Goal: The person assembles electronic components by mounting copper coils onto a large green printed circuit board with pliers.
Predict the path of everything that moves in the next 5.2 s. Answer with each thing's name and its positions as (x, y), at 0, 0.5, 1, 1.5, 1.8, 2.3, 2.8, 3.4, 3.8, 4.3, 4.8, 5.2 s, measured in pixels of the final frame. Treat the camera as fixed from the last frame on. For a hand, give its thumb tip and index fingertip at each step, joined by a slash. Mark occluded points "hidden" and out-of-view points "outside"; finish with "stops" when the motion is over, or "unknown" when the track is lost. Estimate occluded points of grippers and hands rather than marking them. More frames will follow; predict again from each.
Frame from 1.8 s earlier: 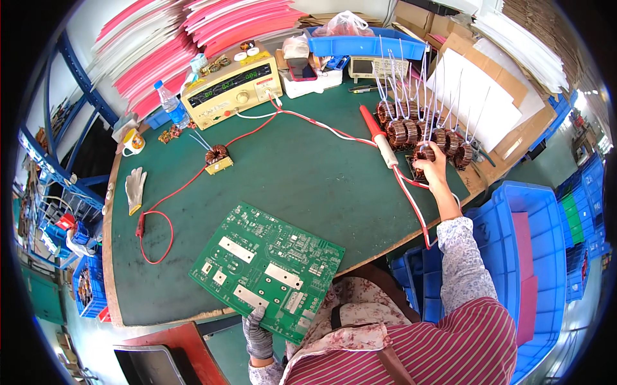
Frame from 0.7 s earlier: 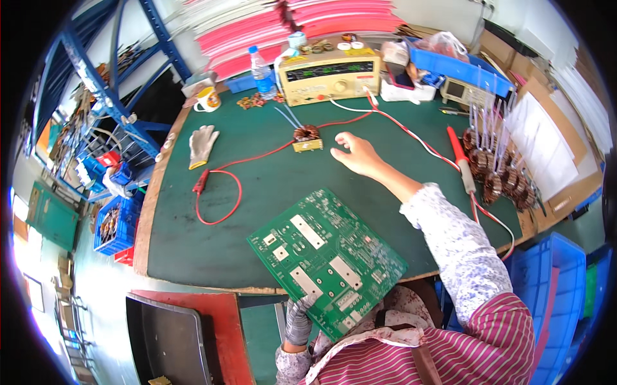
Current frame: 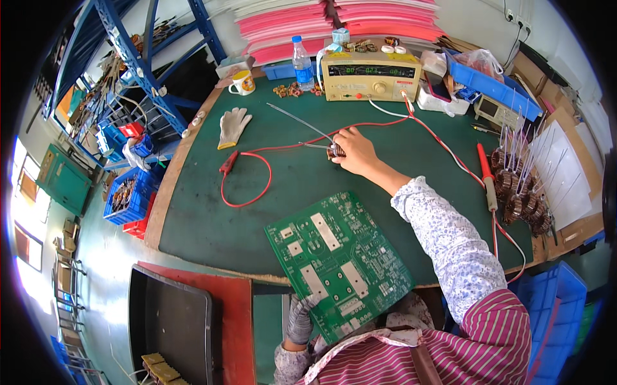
large green printed circuit board: (337, 265) (329, 261) (330, 261) (334, 260) (334, 262) (330, 253) (353, 256) stops
copper coil with long leads: (337, 150) (388, 273) (382, 295) (367, 295) (360, 291) (430, 287) (392, 281) (403, 281) stops
left hand: (316, 298)/(317, 283) (326, 299)/(328, 283) (337, 308)/(341, 294) (327, 303)/(332, 284) (321, 298)/(325, 287) (315, 287)/(319, 281) (377, 281)/(369, 242) (391, 241)/(399, 235) (391, 223)/(399, 218) (408, 214)/(415, 230) (416, 226)/(422, 230) (418, 231)/(426, 230)
right hand: (335, 160)/(338, 145) (380, 263)/(380, 249) (371, 284)/(381, 265) (359, 313)/(358, 263) (343, 306)/(349, 262) (391, 308)/(404, 251) (372, 301)/(379, 253) (407, 250)/(422, 213) (389, 242)/(385, 240) (396, 234)/(393, 242) stops

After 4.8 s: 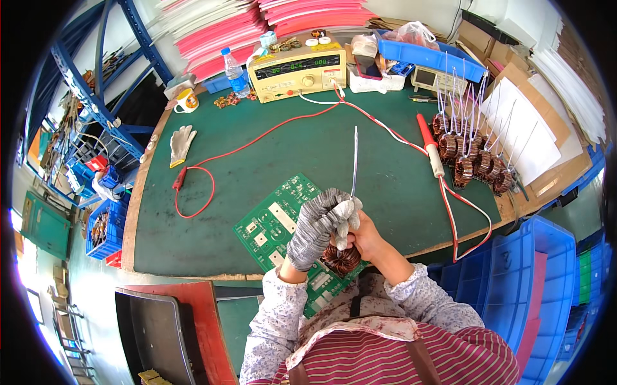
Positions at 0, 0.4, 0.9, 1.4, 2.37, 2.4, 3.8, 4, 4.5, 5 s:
copper coil with long leads: (340, 257) (343, 258) (340, 256) (340, 261) (344, 267) (344, 266) (352, 272) (351, 272) (346, 266) (336, 261)
left hand: (346, 203)/(355, 206) (348, 207)/(360, 205) (340, 202)/(350, 211) (319, 164)/(329, 151) (346, 171)/(365, 167) (346, 171)/(364, 170) (394, 189)/(408, 198) (397, 193)/(406, 209) (362, 180)/(373, 195) (299, 168)/(344, 194)
right hand: (339, 218)/(336, 224) (340, 215)/(336, 220) (338, 212)/(333, 220) (336, 216)/(325, 238) (341, 225)/(332, 250) (342, 225)/(331, 249) (361, 223)/(347, 250) (362, 226)/(345, 244) (345, 220)/(334, 245) (316, 238)/(324, 237)

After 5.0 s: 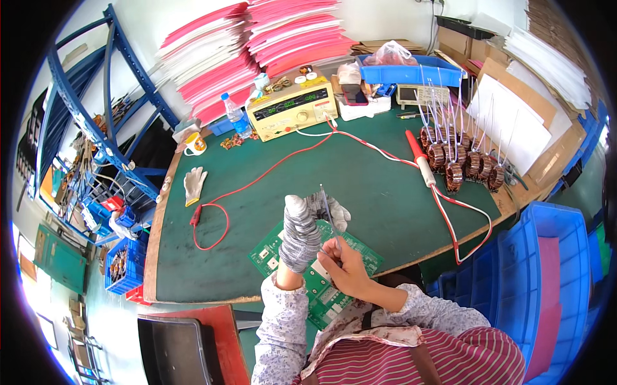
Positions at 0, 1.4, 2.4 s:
large green printed circuit board: (315, 264) (315, 263) (196, 275)
left hand: (293, 194)/(336, 212) (300, 309)/(305, 298) (202, 301)/(206, 290)
right hand: (321, 255)/(328, 254) (471, 151)/(475, 145) (388, 256)/(390, 252)

